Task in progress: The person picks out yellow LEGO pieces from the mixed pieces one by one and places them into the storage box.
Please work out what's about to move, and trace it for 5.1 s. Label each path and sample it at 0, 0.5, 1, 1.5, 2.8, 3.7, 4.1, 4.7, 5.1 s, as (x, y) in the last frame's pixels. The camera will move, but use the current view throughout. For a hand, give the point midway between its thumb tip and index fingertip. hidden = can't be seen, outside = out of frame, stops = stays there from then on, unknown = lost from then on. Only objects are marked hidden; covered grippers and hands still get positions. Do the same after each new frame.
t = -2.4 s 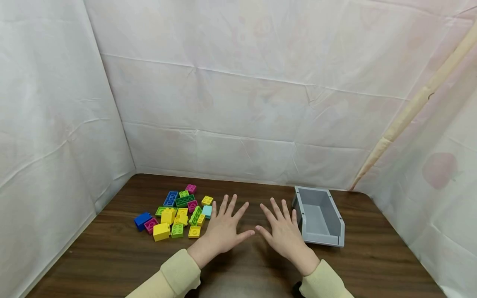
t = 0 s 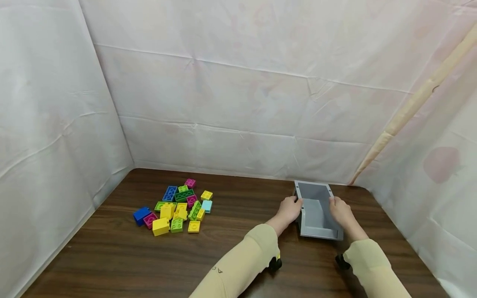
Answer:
gray plastic storage box: (317, 210) (318, 211) (317, 211) (314, 212) (298, 216) (284, 219) (276, 221) (265, 222) (260, 223)
left hand: (301, 199) (304, 205) (303, 206) (299, 208) (280, 212) (265, 215) (257, 217) (248, 219) (243, 217)
right hand: (333, 199) (333, 201) (332, 204) (330, 204) (314, 206) (301, 209) (293, 210) (281, 212) (275, 213)

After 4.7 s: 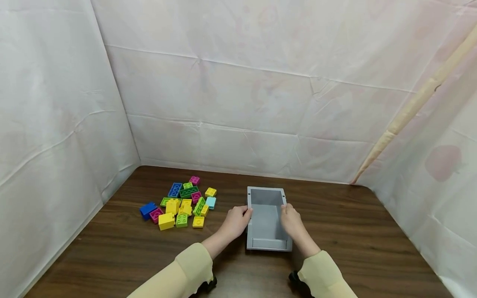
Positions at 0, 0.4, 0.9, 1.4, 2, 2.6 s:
gray plastic storage box: (268, 219) (263, 219) (256, 219) stops
left hand: (251, 215) (247, 213) (240, 212) (237, 211) (234, 210) (205, 218)
right hand: (283, 209) (278, 210) (271, 211) (270, 209) (265, 193) (266, 196)

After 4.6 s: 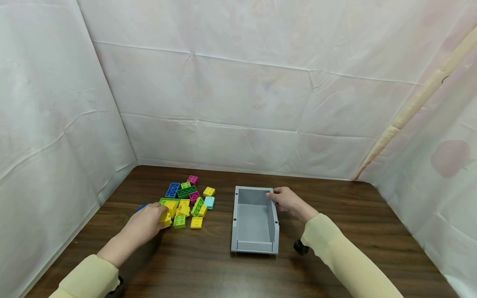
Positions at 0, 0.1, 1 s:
tall yellow LEGO brick: (164, 219) (166, 217) (182, 198)
left hand: (163, 220) (163, 219) (180, 200)

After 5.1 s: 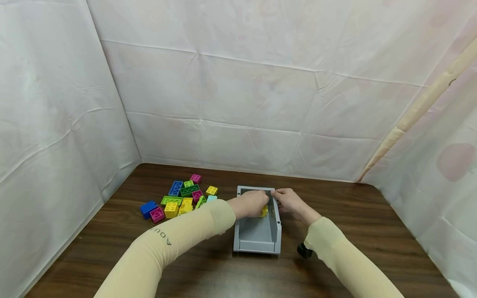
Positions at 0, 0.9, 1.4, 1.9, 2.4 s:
left hand: (262, 212) (263, 207) (262, 203) (251, 200) (231, 202)

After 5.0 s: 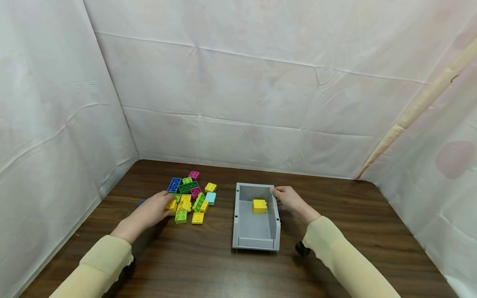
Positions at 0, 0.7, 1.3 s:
tall yellow LEGO brick: (171, 205) (174, 200) (185, 196)
left hand: (172, 207) (173, 204) (184, 201)

